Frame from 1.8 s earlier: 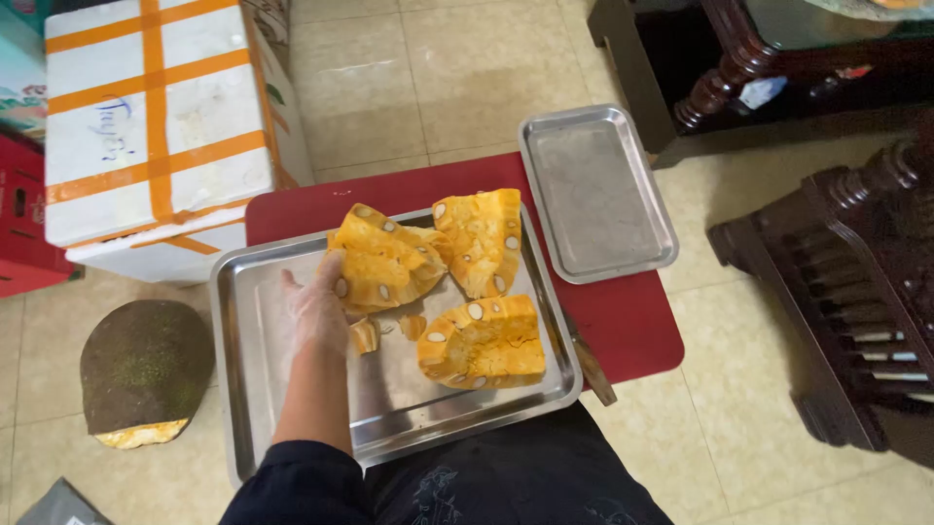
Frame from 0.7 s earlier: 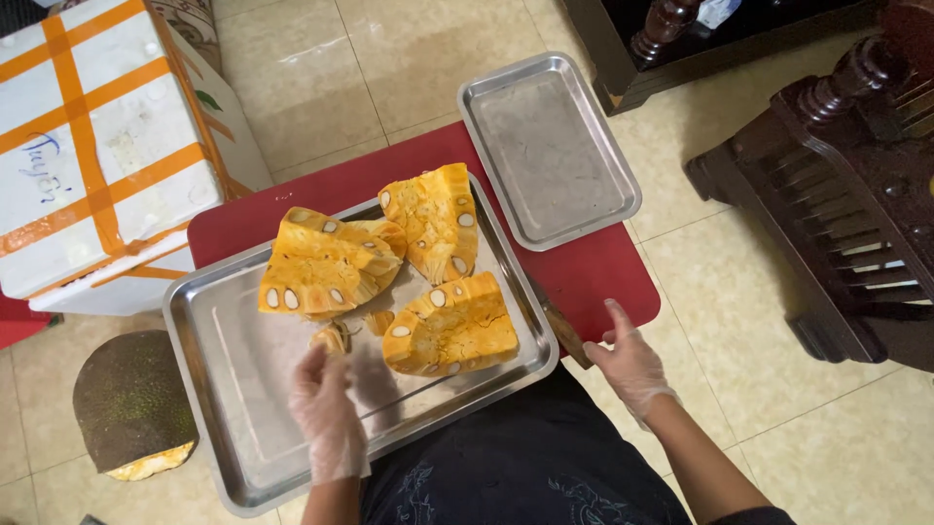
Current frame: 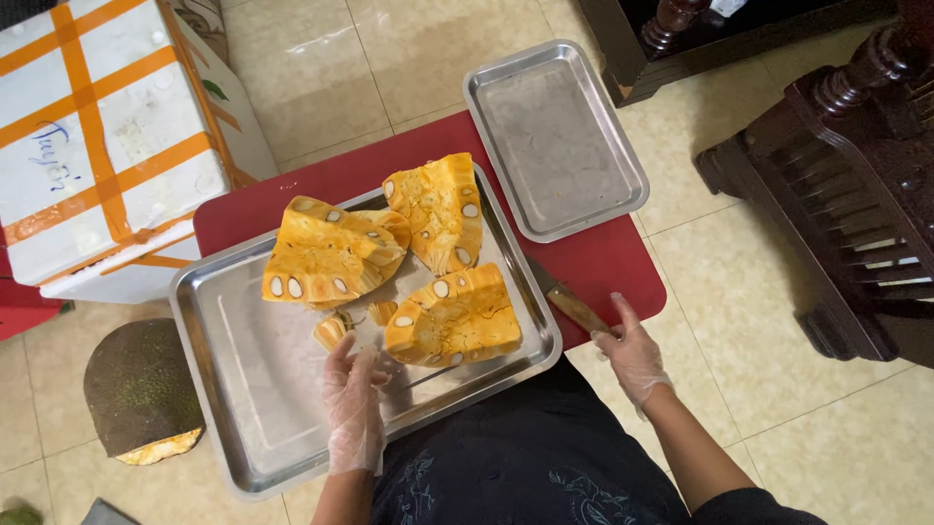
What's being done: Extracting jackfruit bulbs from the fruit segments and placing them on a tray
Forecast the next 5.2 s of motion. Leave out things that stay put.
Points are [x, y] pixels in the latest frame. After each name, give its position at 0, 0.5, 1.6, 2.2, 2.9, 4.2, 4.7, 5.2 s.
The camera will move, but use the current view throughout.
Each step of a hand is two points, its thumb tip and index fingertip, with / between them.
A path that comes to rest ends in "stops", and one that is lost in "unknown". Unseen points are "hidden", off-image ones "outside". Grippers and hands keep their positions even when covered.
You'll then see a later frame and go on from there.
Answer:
small steel tray: [555, 140] [555, 140] [555, 140] [555, 140] [555, 140] [555, 140] [557, 148] [572, 194]
oblong jackfruit segment: [457, 316] [457, 316] [459, 324] [453, 330] [440, 336] [454, 344] stops
small jackfruit chunk: hidden hidden hidden hidden hidden [328, 328] [329, 354] [368, 323]
wooden-handled knife: [568, 303] [564, 332] stops
left hand: [367, 352]/[352, 338] [385, 350]/[386, 345] [440, 342]/[396, 311] [426, 340]/[389, 324] [394, 327]/[389, 315] [342, 339]/[316, 307] [324, 364]/[317, 330] [403, 342]/[359, 301]
right hand: [595, 333]/[614, 294] [620, 316]/[633, 282] [501, 320]/[523, 267] [486, 308]/[500, 267] [467, 328]/[474, 267] [505, 251]/[518, 223] [560, 253]/[558, 241] [507, 279]/[500, 264]

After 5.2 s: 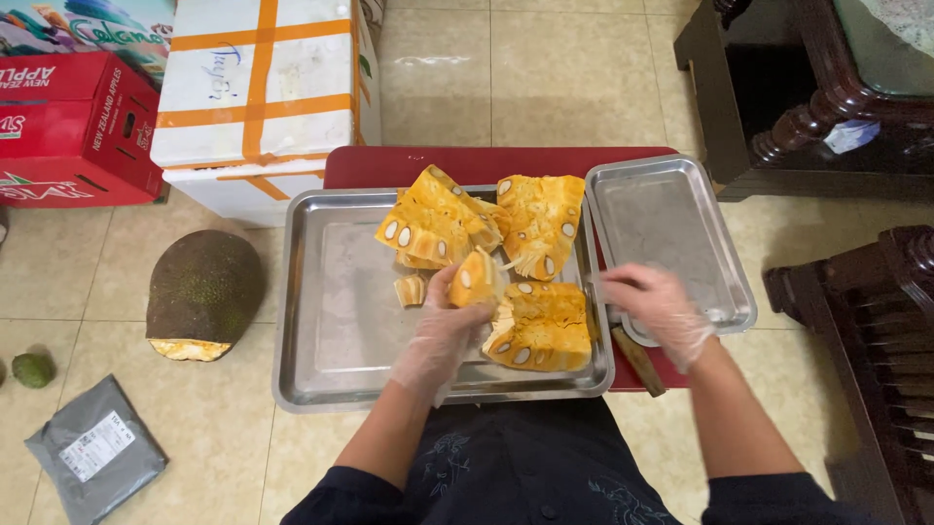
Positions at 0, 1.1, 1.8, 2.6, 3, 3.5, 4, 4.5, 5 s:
fan-shaped jackfruit segment: [432, 217] [432, 217] [432, 217] [439, 208] [437, 208] [330, 257] [336, 301] [343, 300] [335, 300]
small jackfruit chunk: [473, 279] [396, 306] [464, 318] [453, 319] stops
left hand: [494, 306]/[460, 263] [424, 325]/[380, 294] [480, 340]/[451, 303] [435, 204]/[385, 227] [442, 203]/[388, 207] [309, 253]/[273, 253] [328, 285]/[283, 283] [337, 284]/[289, 279] [282, 279]/[238, 267]
right hand: [598, 289]/[593, 276] [602, 277]/[604, 250] [579, 305]/[577, 283] [620, 322]/[619, 304] [620, 327]/[618, 309] [645, 337]/[643, 316] [630, 326]/[628, 306] [624, 327]/[621, 307] [613, 316]/[611, 297]

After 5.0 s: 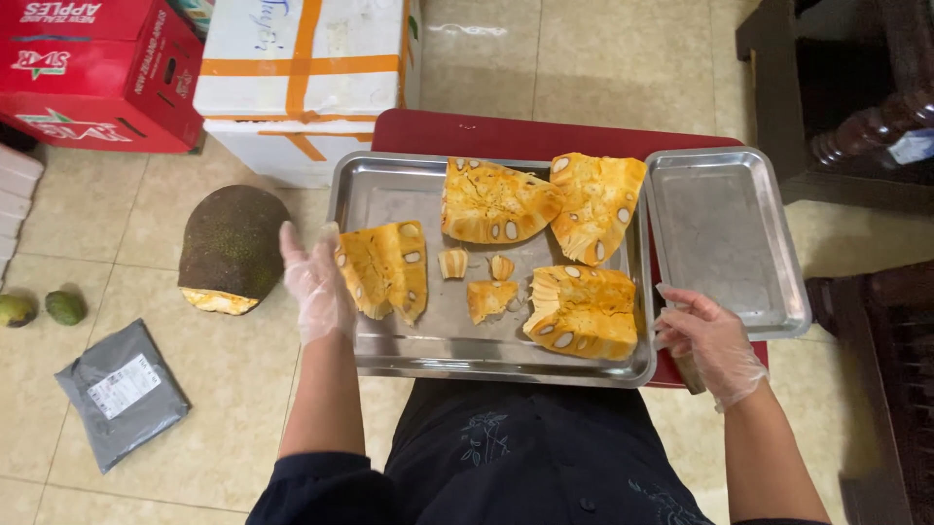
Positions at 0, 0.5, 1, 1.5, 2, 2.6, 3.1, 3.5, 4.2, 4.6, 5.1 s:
small jackfruit chunk: [492, 299] [492, 299] [492, 299] [491, 294] [514, 283] [510, 290] [511, 293] [510, 297] [502, 289] [482, 274] [493, 275]
left hand: [332, 242]/[287, 226] [448, 312]/[450, 304] [495, 327]/[482, 275] [499, 319]/[489, 285] [528, 313]/[496, 248] [531, 334]/[501, 275] [516, 315]/[518, 266] [503, 307]/[523, 269] [506, 311]/[508, 266] [500, 292]/[474, 250] [516, 317]/[489, 247]
right hand: [663, 313]/[662, 293] [668, 323]/[670, 300] [672, 337]/[674, 315] [663, 346]/[666, 322] [516, 317]/[543, 253] [543, 286]/[556, 243] [529, 290]/[519, 270] [521, 295]/[517, 276] [517, 277]/[523, 271] [535, 286]/[530, 272] [505, 294]/[513, 271]

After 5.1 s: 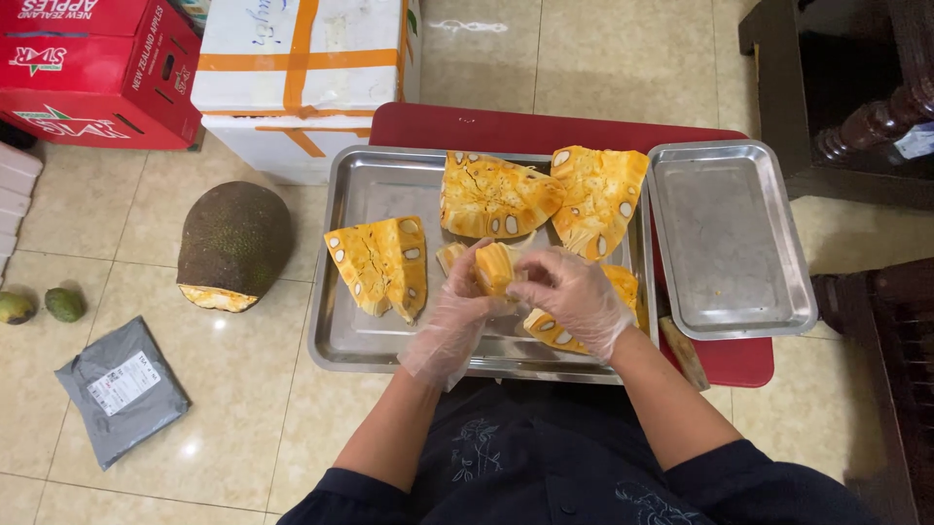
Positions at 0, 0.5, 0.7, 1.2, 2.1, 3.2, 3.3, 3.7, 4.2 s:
small jackfruit chunk: [495, 268] [495, 272] [496, 273] [496, 276] [511, 305] [504, 287] [511, 293] [528, 291] [510, 279]
left hand: [519, 311]/[491, 240] [519, 309]/[491, 243] [517, 307]/[490, 244] [518, 312]/[491, 244] [503, 336]/[508, 267] [520, 327]/[480, 234] [518, 331]/[486, 232] [523, 314]/[517, 261] [530, 310]/[504, 247]
right hand: [507, 287]/[515, 264] [508, 290]/[517, 273] [511, 291]/[517, 276] [519, 289]/[520, 276] [537, 275]/[534, 270] [526, 305]/[519, 251] [527, 309]/[512, 260] [540, 325]/[535, 261] [532, 289]/[540, 246]

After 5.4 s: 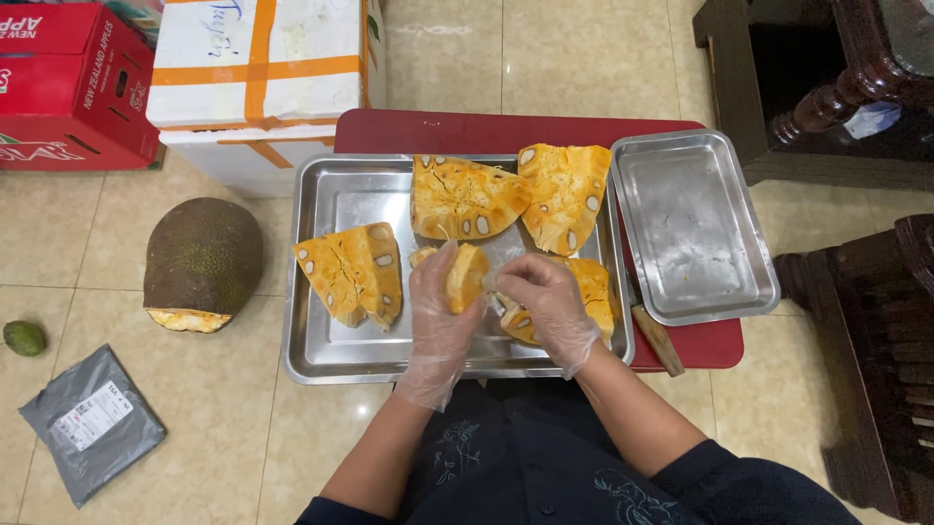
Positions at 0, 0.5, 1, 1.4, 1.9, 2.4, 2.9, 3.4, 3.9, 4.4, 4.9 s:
small jackfruit chunk: [466, 277] [467, 278] [464, 277] [433, 265] [440, 274] [447, 265] [458, 274] [460, 276] [463, 277] [465, 276] [453, 272]
left hand: [479, 297]/[445, 240] [470, 289]/[457, 249] [475, 299]/[447, 242] [452, 285]/[418, 240] [421, 269]/[443, 253] [425, 257]/[451, 243] [436, 259]/[456, 247] [440, 258]/[452, 244] [449, 267]/[442, 250] [464, 272]/[444, 245] [439, 268]/[438, 251]
right hand: [496, 281]/[497, 272] [481, 280]/[486, 282] [488, 287]/[496, 288] [494, 285]/[499, 286] [494, 269]/[498, 269] [464, 283]/[471, 251] [471, 287]/[477, 255] [470, 293]/[471, 260] [491, 282]/[479, 261] [486, 287]/[485, 266] [508, 278]/[503, 253]

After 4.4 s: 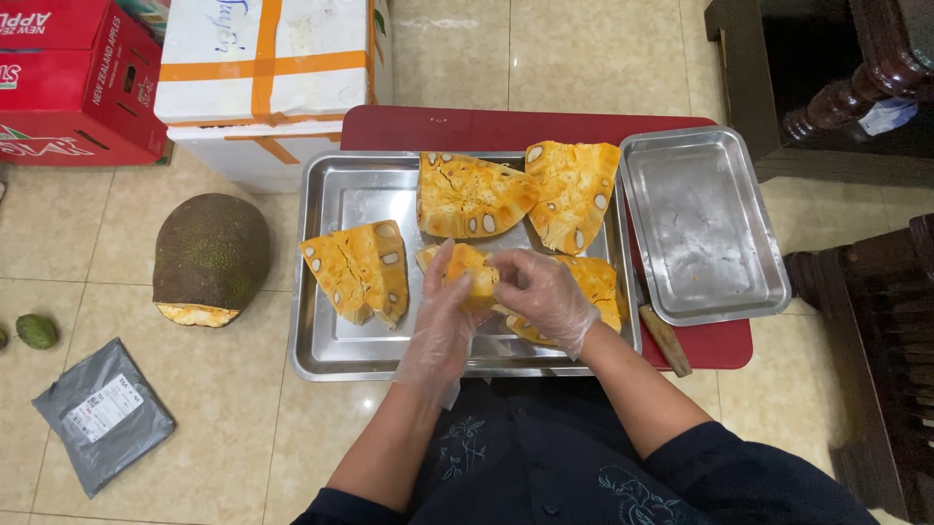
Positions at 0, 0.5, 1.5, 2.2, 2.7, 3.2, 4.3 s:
small jackfruit chunk: [471, 276] [459, 272] [415, 259] [425, 244] [464, 262] [471, 265] [477, 272]
left hand: [470, 273]/[450, 244] [444, 267]/[444, 250] [388, 247]/[419, 242] [396, 236]/[419, 221] [439, 250]/[444, 225] [459, 254]/[455, 224] [461, 256]/[459, 234]
right hand: [492, 287]/[491, 266] [514, 278]/[510, 252] [500, 289]/[498, 246] [478, 282]/[490, 291] [495, 262]/[503, 257] [490, 271]/[492, 269] [499, 264]/[503, 266]

